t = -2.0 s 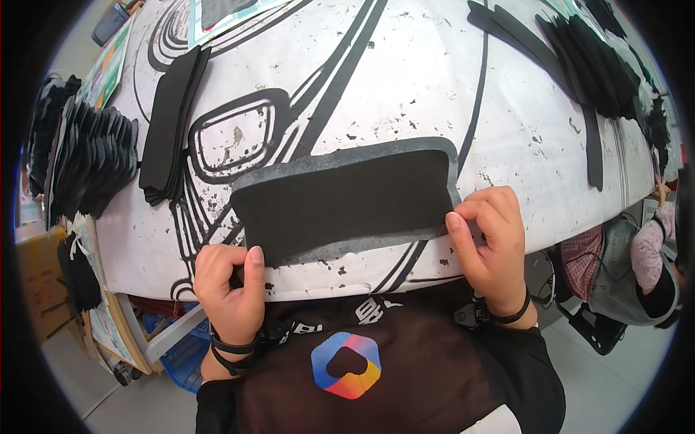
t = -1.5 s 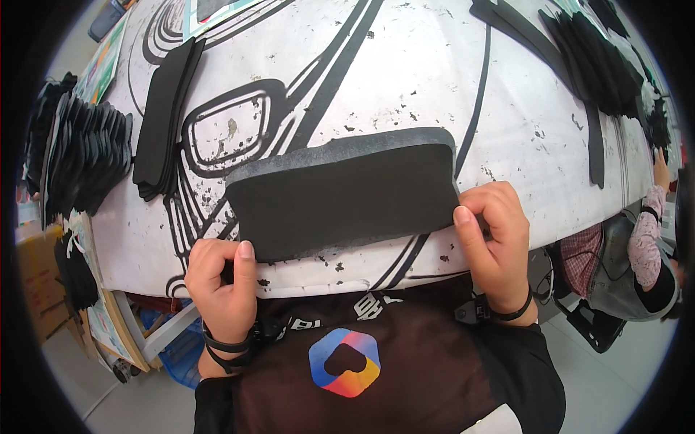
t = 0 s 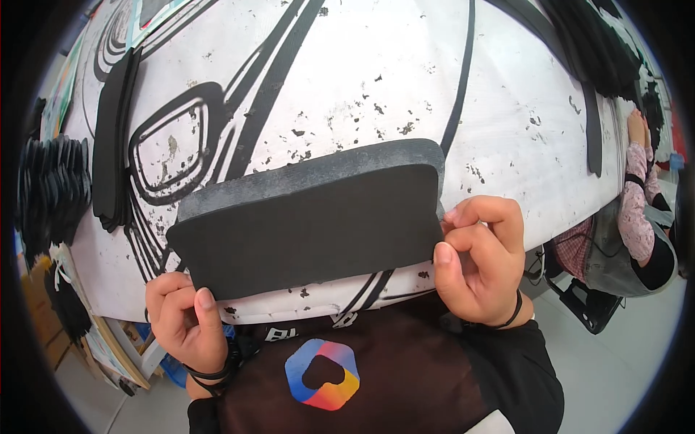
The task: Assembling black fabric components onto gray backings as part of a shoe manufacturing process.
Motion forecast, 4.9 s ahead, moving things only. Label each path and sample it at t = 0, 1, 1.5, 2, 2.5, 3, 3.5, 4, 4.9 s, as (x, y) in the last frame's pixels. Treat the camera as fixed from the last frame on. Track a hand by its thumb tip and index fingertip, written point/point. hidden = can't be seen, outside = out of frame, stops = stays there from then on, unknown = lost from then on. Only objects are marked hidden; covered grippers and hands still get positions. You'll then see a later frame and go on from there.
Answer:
black fabric piece: (315, 230) (328, 220) (332, 217) (332, 219) (313, 233) (311, 231) (316, 231) (326, 224) (330, 215)
left hand: (203, 289)/(201, 299) (227, 280)/(217, 292) (231, 275)/(220, 287) (231, 277)/(220, 288) (214, 283)/(208, 294) (214, 282)/(208, 293) (223, 283)/(214, 293) (231, 279)/(220, 290) (232, 271)/(211, 279)
right hand: (438, 247)/(447, 248) (464, 238)/(471, 242) (466, 234)/(474, 237) (464, 233)/(473, 237) (436, 241)/(447, 243) (434, 238)/(446, 244) (444, 236)/(455, 243) (447, 236)/(464, 243) (444, 225)/(464, 232)

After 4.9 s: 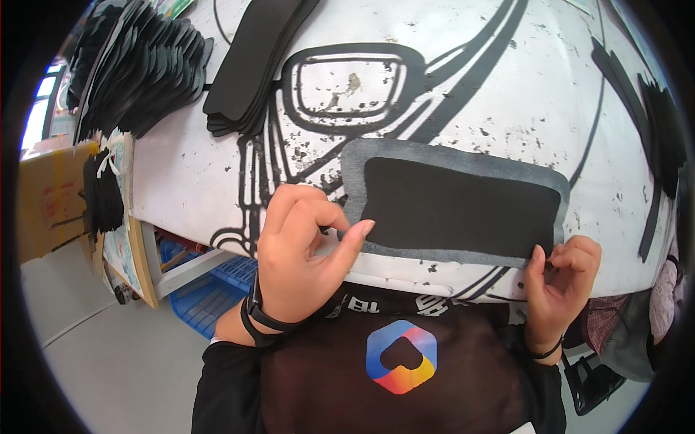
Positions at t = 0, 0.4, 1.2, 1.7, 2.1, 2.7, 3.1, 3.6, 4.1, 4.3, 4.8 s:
black fabric piece: (462, 210) (463, 203) (471, 235) (471, 235) (471, 235) (471, 235) (471, 235) (471, 235) (446, 256) (442, 269) hidden
gray backing piece: (458, 205) (458, 205) (458, 205) (458, 205) (458, 205) (458, 205) (458, 205) (458, 205) (439, 243) (435, 248) (437, 286)
left hand: (355, 226)/(338, 225) (359, 232)/(378, 228) unknown
right hand: (539, 253)/(555, 262) (562, 249)/(577, 256) (440, 244)/(465, 172) (445, 258)/(456, 196) (440, 268)/(453, 202) unknown

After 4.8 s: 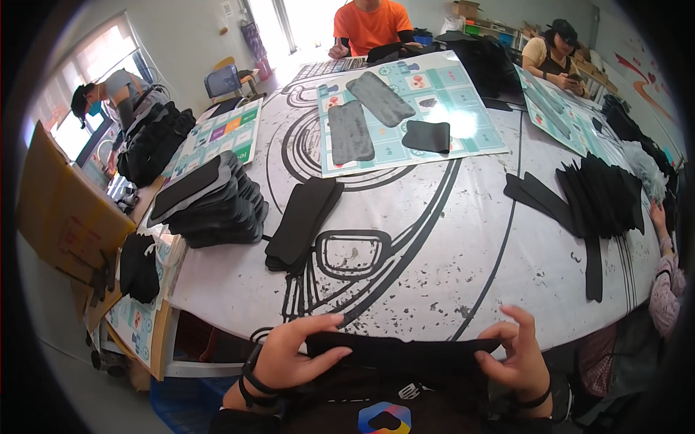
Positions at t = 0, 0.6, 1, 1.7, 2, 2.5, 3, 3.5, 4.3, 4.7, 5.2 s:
gray backing piece: (404, 358) (398, 329) stops
left hand: (343, 353)/(337, 320) (312, 344)/(282, 287) (347, 413)/(347, 327) (417, 350)/(423, 312) (416, 353)/(430, 316) (389, 343)/(394, 306) (375, 342)/(377, 307) (367, 346)/(367, 309) (353, 343)/(377, 301) (406, 375)/(424, 345) (401, 366)/(406, 331)
right hand: (477, 358)/(493, 309) (448, 401)/(438, 379) (415, 424)/(387, 391) (404, 345)/(412, 302) (387, 353)/(398, 306) (395, 344)/(406, 302) (422, 343)/(420, 310) (545, 371)/(514, 334) (520, 361)/(461, 387) outside/(476, 430) (392, 366)/(401, 318)

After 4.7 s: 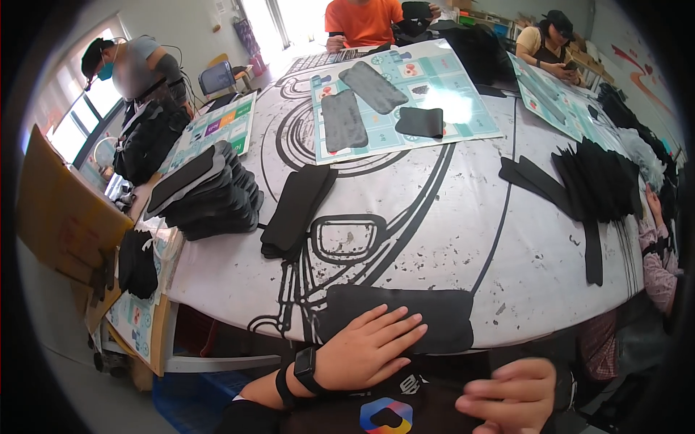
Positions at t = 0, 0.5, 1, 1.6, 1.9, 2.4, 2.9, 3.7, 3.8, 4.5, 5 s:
gray backing piece: (397, 318) (397, 318) (397, 318) (397, 318) (397, 318) (397, 318) (397, 318) (393, 321) (394, 321) (386, 335) (382, 334)
left hand: (405, 362)/(422, 330) (400, 354)/(403, 317) (378, 357)/(380, 308) (342, 349)/(353, 312) (349, 351)/(355, 315) (326, 332)/(310, 292) (334, 334)/(296, 265) (350, 304)/(346, 275) (354, 307)/(347, 284) (329, 352)/(320, 339) (357, 375)/(358, 390)
right hand: outside/(480, 416) (391, 354)/(397, 303) (420, 356)/(434, 306) (440, 356)/(447, 319) (444, 354)/(446, 323) (635, 358)/(646, 289) (406, 414)/(374, 387) (440, 321)/(446, 286) (439, 322)/(445, 287) (464, 316)/(479, 274) (471, 312)/(466, 274)

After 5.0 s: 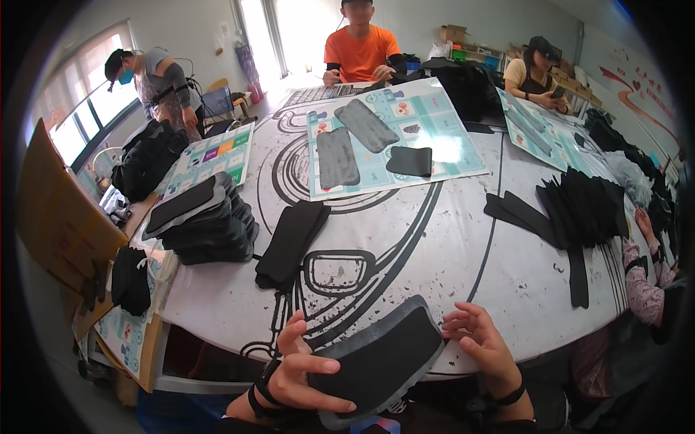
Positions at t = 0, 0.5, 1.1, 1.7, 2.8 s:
black fabric piece: (378, 360) (417, 353) (403, 339) (158, 187) (182, 197)
gray backing piece: (376, 360) (415, 353) (402, 336) (158, 189) (183, 200)
left hand: (351, 397)/(352, 410) (354, 388)/(336, 350) (349, 351)/(350, 330) (129, 236)/(123, 228) (148, 209)/(133, 202)
right hand: (461, 341)/(456, 305) (466, 348)/(484, 291) (461, 344)/(471, 320) (542, 350)/(497, 341) (463, 324)/(486, 282)

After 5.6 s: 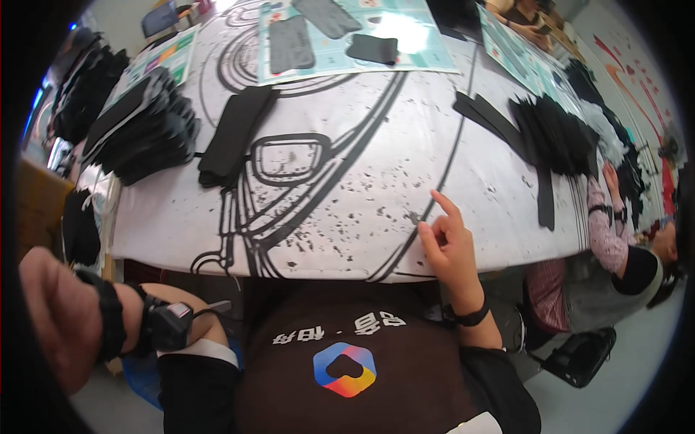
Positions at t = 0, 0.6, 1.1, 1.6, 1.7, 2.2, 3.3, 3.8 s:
right hand: (422, 228)/(433, 194) (433, 236)/(454, 199) (560, 254)/(578, 245) (447, 235)/(468, 190) (436, 237)/(457, 193) (435, 243)/(447, 206) (435, 240)/(441, 208) (449, 240)/(472, 206)

